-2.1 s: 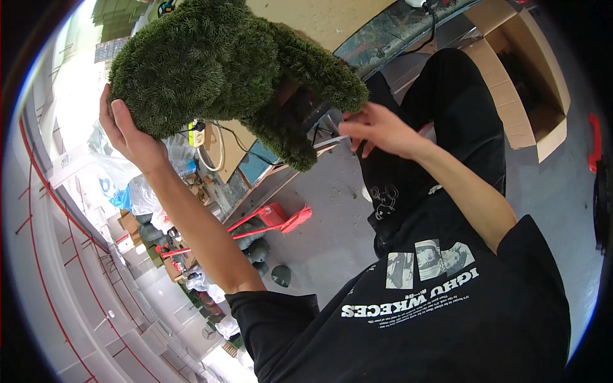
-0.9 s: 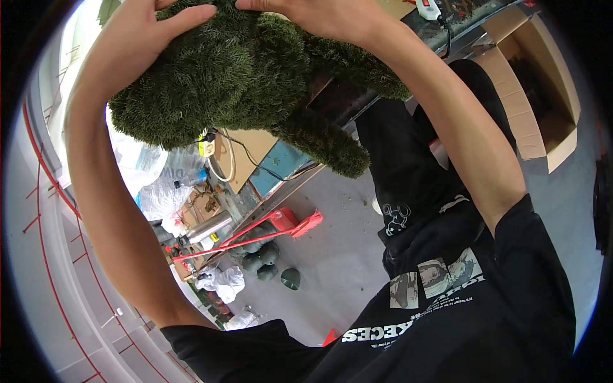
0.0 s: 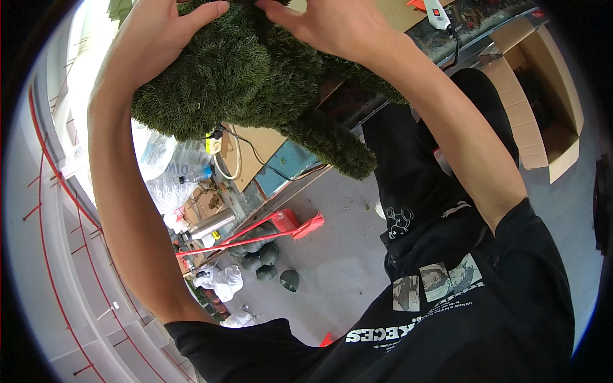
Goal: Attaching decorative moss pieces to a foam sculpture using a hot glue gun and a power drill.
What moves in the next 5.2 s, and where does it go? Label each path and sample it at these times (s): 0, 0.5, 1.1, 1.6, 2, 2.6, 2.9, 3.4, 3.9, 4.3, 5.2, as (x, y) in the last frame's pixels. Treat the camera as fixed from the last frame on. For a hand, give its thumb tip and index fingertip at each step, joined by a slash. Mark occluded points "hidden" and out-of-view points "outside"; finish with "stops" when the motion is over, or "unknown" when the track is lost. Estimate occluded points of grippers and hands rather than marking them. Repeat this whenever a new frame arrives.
green moss-covered animal sculpture: (257, 77) (257, 78) (266, 70) (259, 69) (248, 79) (246, 82) (244, 86) (240, 90) stops
white hot glue gun: (435, 12) (435, 12) (435, 12) outside outside (446, 4) (333, 13) (292, 27) (284, 32) (279, 34) (253, 42)
left hand: (221, 2)/outside (226, 5)/outside (229, 6)/outside (219, 10)/outside (222, 8)/outside (222, 9)/outside (220, 9)/outside (210, 13)/outside (212, 11)/outside stops
right hand: outside (281, 24)/(254, 10) (296, 47)/(260, 21) outside (423, 10)/(450, 18) (465, 57)/(426, 30) (363, 47)/(353, 42) (334, 44)/(350, 42) (336, 47)/(347, 45) stops

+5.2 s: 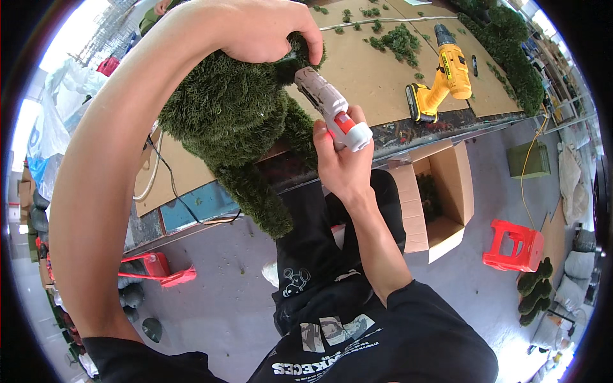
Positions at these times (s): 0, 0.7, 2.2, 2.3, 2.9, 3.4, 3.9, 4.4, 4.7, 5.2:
green moss-covered animal sculpture: (241, 115) (241, 114) (251, 116) (247, 114) (240, 102) (243, 107) (243, 107) (243, 105) (244, 104) (252, 98)
white hot glue gun: (334, 109) (335, 108) (385, 95) (365, 91) (371, 98) stops
small moss tuft: hidden hidden hidden hidden hidden (367, 49) (355, 68) (314, 77) (298, 71) (297, 74)
left hand: (283, 49)/(316, 59) (283, 50)/(313, 60) (278, 49)/(305, 58) (271, 52)/(299, 60) (276, 65)/(308, 69) (270, 64)/(302, 70) (271, 55)/(300, 67) (275, 50)/(300, 56) (278, 45)/(309, 53) (282, 46)/(316, 61)
right hand: (315, 126)/(319, 127) (315, 126)/(319, 127) (363, 105)/(359, 113) (357, 110)/(364, 119) (378, 53)/(381, 48) (355, 48)/(361, 48) (361, 68)/(354, 55) (322, 80)/(319, 70) (304, 71)/(304, 63) (304, 73)/(301, 73)

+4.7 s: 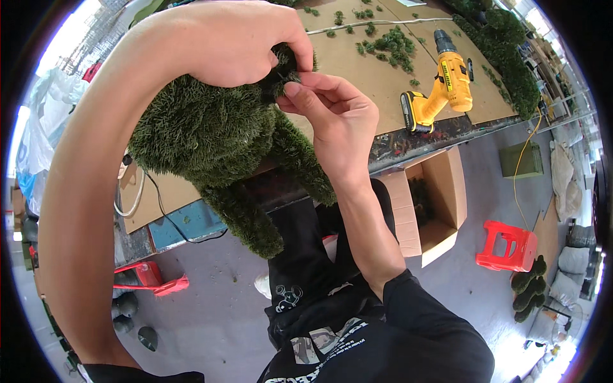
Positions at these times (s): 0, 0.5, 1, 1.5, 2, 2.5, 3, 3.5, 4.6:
green moss-covered animal sculpture: (225, 129) (234, 125) (237, 123) (228, 126) (230, 124) (236, 128) (237, 127) (249, 127) (245, 126)
left hand: (262, 59)/(298, 66) (266, 62)/(306, 77) (268, 63)/(302, 77) (267, 62)/(302, 76) (268, 56)/(305, 67) (282, 83)/(302, 75) (274, 66)/(299, 68) (286, 84)/(299, 68) (272, 72)/(299, 68)
right hand: (292, 87)/(292, 77) (292, 87)/(289, 87) (292, 84)/(289, 87) (287, 83)/(286, 86) (280, 78)/(305, 76) (289, 78)/(306, 74) (275, 83)/(301, 77) (273, 79)/(301, 75) (281, 71)/(304, 76)

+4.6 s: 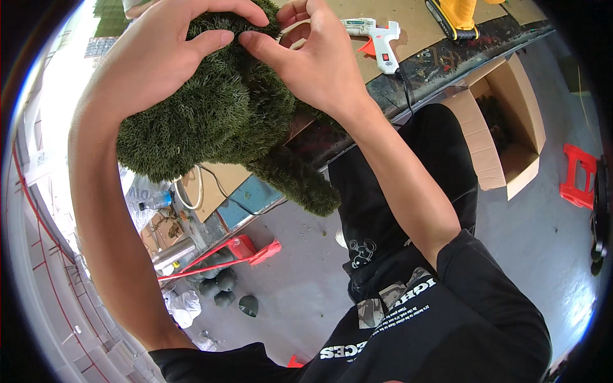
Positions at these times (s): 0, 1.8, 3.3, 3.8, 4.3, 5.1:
green moss-covered animal sculpture: (235, 103) (244, 97) (224, 124) (232, 114) stops
left hand: (223, 44)/(254, 22) (179, 22)/outside (188, 108)/(107, 120) (186, 109)/(119, 108) (184, 114)/(179, 95) (182, 110)/(181, 100)
right hand: (244, 33)/(281, 22) (306, 63)/(297, 70) (210, 87)/(251, 91) (214, 86)/(253, 93) (222, 96)/(261, 100) (222, 93)/(250, 95)

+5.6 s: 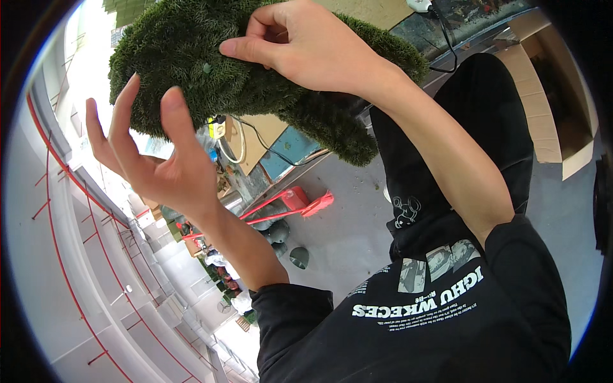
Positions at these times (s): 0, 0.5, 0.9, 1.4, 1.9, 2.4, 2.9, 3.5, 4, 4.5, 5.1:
green moss-covered animal sculpture: (238, 69) (231, 74) (233, 68) (239, 60) (234, 67) (238, 71) (232, 81) (233, 81) (232, 71) (229, 73) (227, 89)
left hand: (170, 87)/(142, 79) (190, 80)/(119, 88) (200, 103)/(120, 106) (196, 90)/(121, 93) (189, 103)/(151, 94) (197, 102)/(189, 93) (198, 88)/(181, 88) (191, 93)/(188, 75) (191, 94)/(186, 73) (191, 92)/(182, 71) (190, 92)/(181, 69)
right hand: (226, 43)/(269, 52) (225, 42)/(280, 64) (265, 82)/(304, 83) (373, 196)/(378, 196) (376, 187)/(380, 190) (278, 168)/(238, 135) (262, 130)/(219, 95) (263, 130)/(217, 98) (247, 132)/(212, 92) (265, 74)/(241, 22) unknown

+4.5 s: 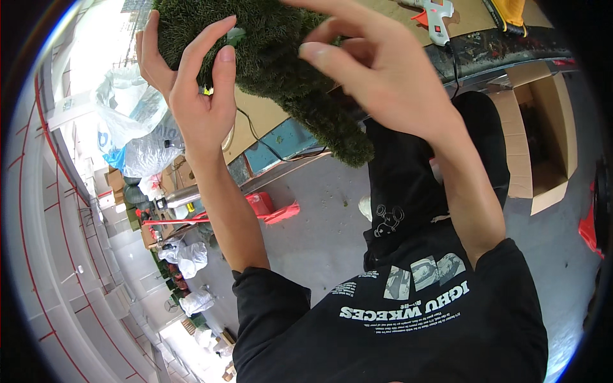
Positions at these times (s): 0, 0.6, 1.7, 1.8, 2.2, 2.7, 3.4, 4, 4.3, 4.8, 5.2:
green moss-covered animal sculpture: (273, 43) (265, 56) (267, 55) (265, 56) (263, 61) (264, 61) (262, 59) (257, 61) (258, 58) stops
yellow cordless drill: (509, 13) hidden (438, 108) (425, 101) (407, 95) (405, 93) (398, 87) (391, 85) (386, 82) (359, 70) (350, 64)

